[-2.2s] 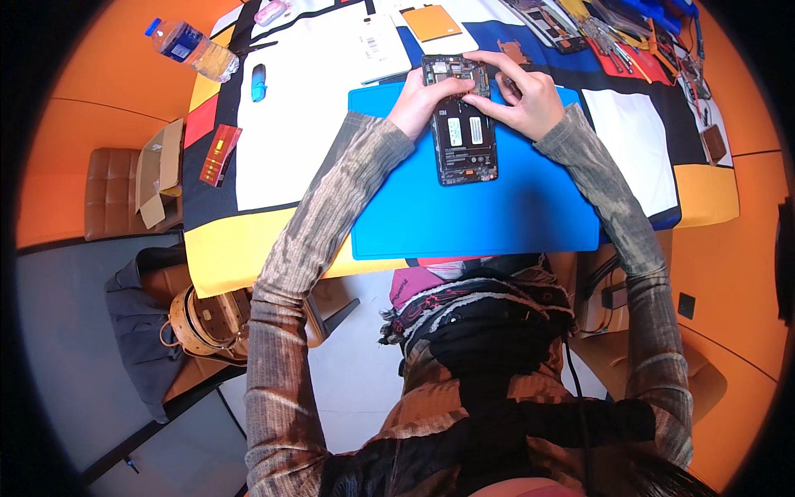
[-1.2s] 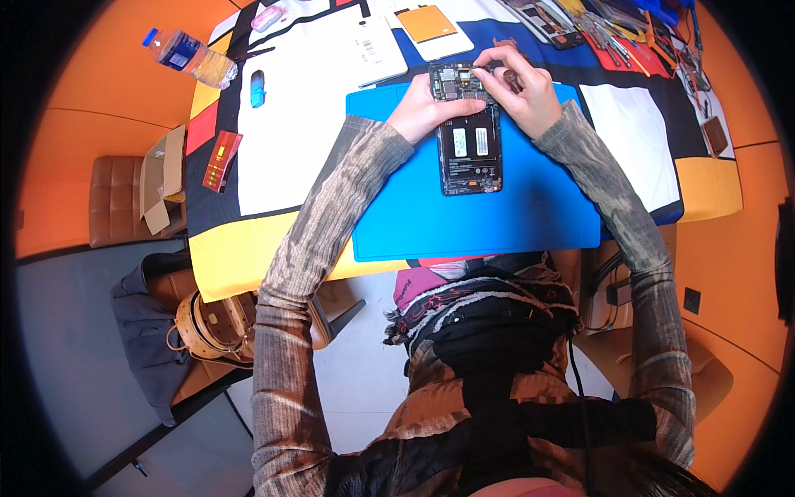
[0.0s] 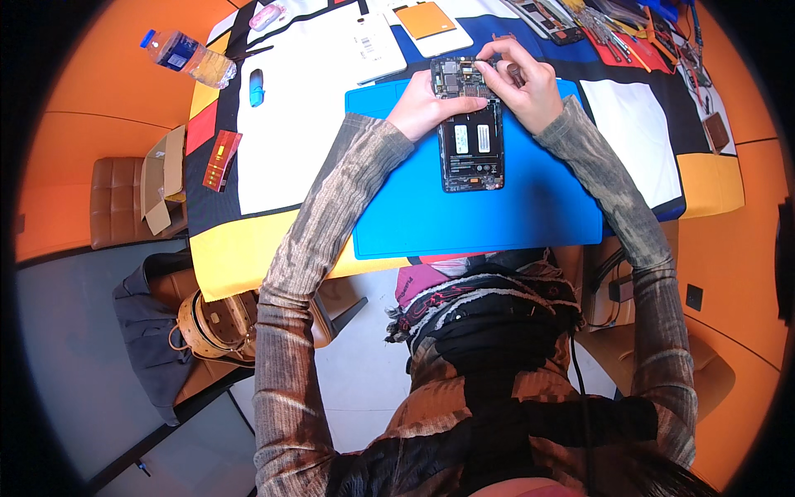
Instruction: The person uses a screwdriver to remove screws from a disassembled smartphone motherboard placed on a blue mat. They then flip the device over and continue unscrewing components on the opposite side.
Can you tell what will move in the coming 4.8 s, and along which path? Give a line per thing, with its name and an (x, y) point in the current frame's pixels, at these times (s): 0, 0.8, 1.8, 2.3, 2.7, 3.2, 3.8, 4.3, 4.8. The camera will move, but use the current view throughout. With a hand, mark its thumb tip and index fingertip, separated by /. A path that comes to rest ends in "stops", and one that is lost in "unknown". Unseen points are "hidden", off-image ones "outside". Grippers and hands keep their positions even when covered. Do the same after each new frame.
opened black smartphone: (468, 125) (469, 126) (466, 126) (453, 117) (454, 117) (455, 118) (455, 116) (457, 118) (454, 125)
left hand: (482, 106)/(479, 87) (481, 110)/(479, 89) (468, 81)/(476, 79) (448, 69)/(459, 67) (446, 64)/(459, 70) (461, 74)/(463, 67) (461, 71)/(465, 68) (464, 74)/(466, 68) (455, 68)/(460, 71)
right hand: (480, 70)/(482, 57) (480, 71)/(481, 60) (486, 62)/(483, 49) (481, 60)/(480, 72) (473, 75)/(487, 99) (473, 78)/(478, 99) (472, 78)/(482, 99) (474, 77)/(482, 100) (471, 87)/(479, 108)

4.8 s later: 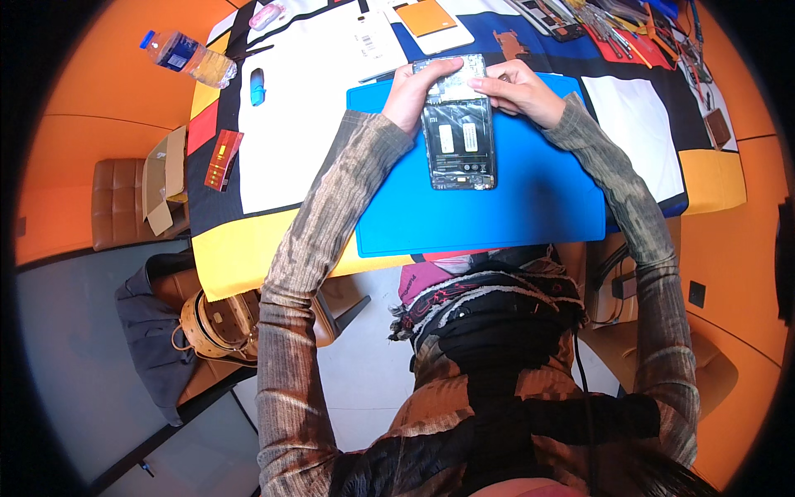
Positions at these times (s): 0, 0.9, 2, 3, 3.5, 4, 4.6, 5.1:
opened black smartphone: (456, 122) (455, 120) (426, 137) (428, 144) (429, 147) (434, 152) (439, 161) (440, 160)
metal precision screwdriver: hidden hidden (527, 80) (516, 72) (513, 74) (516, 78) (506, 92) (499, 95)
left hand: (456, 65)/(462, 67) (456, 61)/(457, 61) (417, 68)/(429, 79) (437, 117)/(442, 108) (436, 115)/(440, 108) (440, 116)/(438, 87) (444, 121)/(442, 109) (447, 126)/(445, 115)
right hand: (472, 84)/(480, 105) (473, 81)/(476, 101) (520, 24)/(510, 40) (531, 55)/(529, 43) (529, 54)/(524, 46) (545, 65)/(540, 48) (529, 83)/(533, 64) (516, 88)/(521, 68)

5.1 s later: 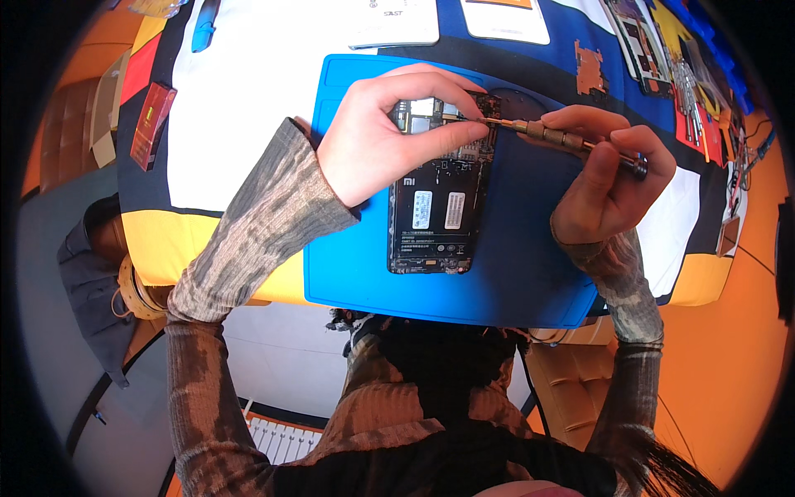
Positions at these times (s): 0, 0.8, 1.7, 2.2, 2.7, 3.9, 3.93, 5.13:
metal precision screwdriver: (566, 142) (567, 143) (572, 134) (567, 138) (562, 134) (560, 122) (561, 123) (588, 105)
left hand: (465, 138)/(468, 120) (466, 136)/(473, 119) (460, 125)/(471, 83) (461, 123)/(474, 86) (465, 126)/(474, 92) (465, 137)/(483, 91) (465, 137)/(482, 92) (465, 139)/(480, 99)
right hand: (595, 147)/(617, 125) (596, 149)/(618, 127) (597, 130)/(619, 110) (584, 135)/(610, 120) (570, 130)/(597, 114) (539, 125)/(587, 113) (539, 124)/(587, 113) (575, 84)/(622, 95)

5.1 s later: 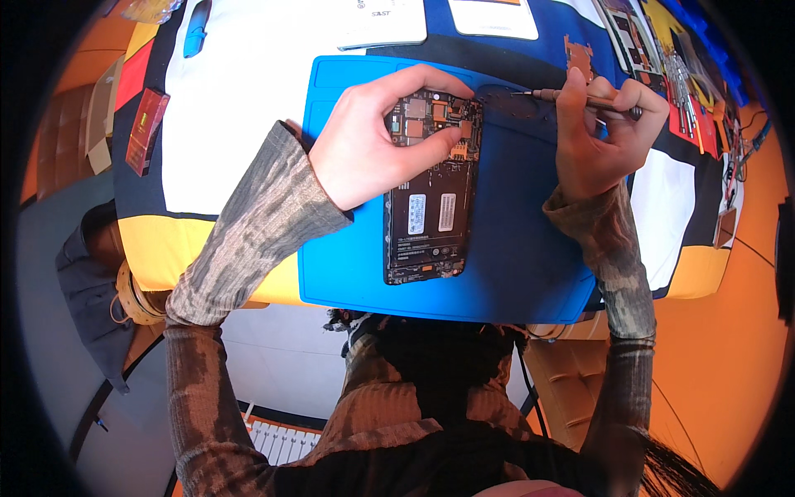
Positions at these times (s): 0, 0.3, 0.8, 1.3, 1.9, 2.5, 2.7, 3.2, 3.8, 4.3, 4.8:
metal precision screwdriver: (575, 99) (575, 100) (573, 98) (574, 103) (559, 104) (559, 101) (555, 106) (556, 105) (551, 111) (551, 114) (576, 111)
left hand: (451, 138)/(466, 97) (449, 115)/(465, 96) (447, 116)/(463, 97) (446, 117)/(463, 98) (447, 117)/(464, 98) (447, 118)/(468, 97) (449, 118)/(474, 105) (452, 129)/(465, 115) (459, 140)/(459, 120) stops
right hand: (561, 79)/(609, 89) (561, 78)/(601, 89) (561, 76)/(601, 84) (567, 84)/(613, 98) (548, 88)/(596, 95) (548, 81)/(590, 87) (544, 86)/(596, 90) (544, 87)/(596, 94) (536, 101)/(570, 103) (544, 98)/(561, 108) (575, 87)/(620, 106)

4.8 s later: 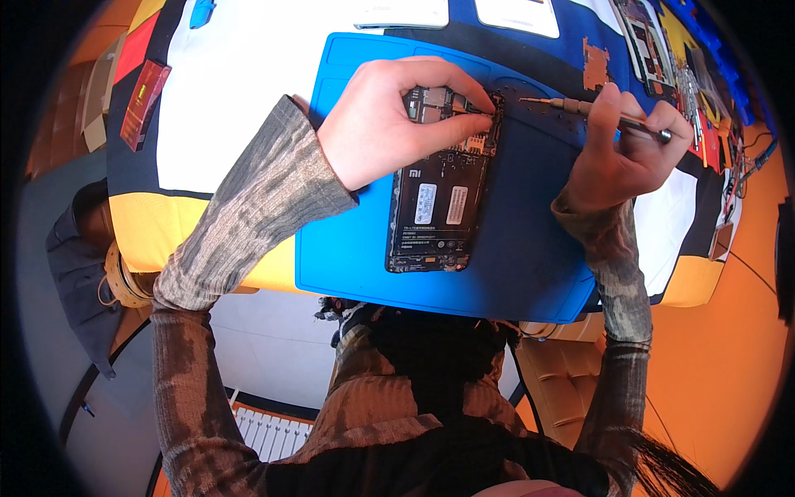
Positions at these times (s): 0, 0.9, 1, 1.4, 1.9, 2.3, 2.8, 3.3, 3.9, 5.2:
metal precision screwdriver: (594, 112) (584, 105) (584, 105) (582, 101) (584, 96) (582, 96) (582, 95) (582, 96) (581, 95) (573, 110)
right hand: (594, 88)/(637, 111) (581, 90)/(616, 98) (579, 90)/(618, 97) (582, 86)/(626, 92) (597, 78)/(628, 87) (590, 77)/(625, 88) (590, 76)/(626, 87) (592, 76)/(624, 85) (587, 76)/(624, 86) (580, 96)/(575, 129)

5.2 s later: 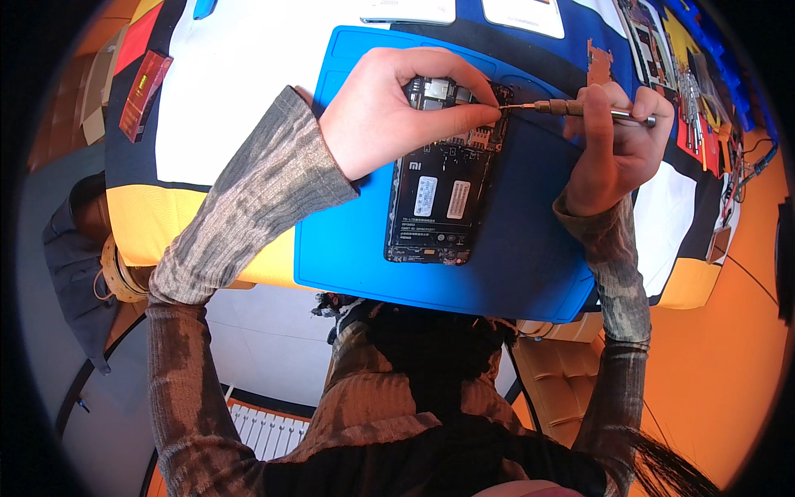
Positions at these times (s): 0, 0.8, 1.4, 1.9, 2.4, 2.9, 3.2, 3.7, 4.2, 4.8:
metal precision screwdriver: (578, 108) (575, 109) (576, 109) (599, 107) (583, 103) (581, 103) stops
right hand: (586, 95)/(579, 127) (584, 99)/(601, 106) (578, 95)/(562, 121) (596, 97)/(608, 112) (576, 91)/(611, 103) (570, 92)/(615, 102) (561, 93)/(616, 105) (562, 89)/(616, 100) (562, 90)/(617, 94) (562, 91)/(609, 88)

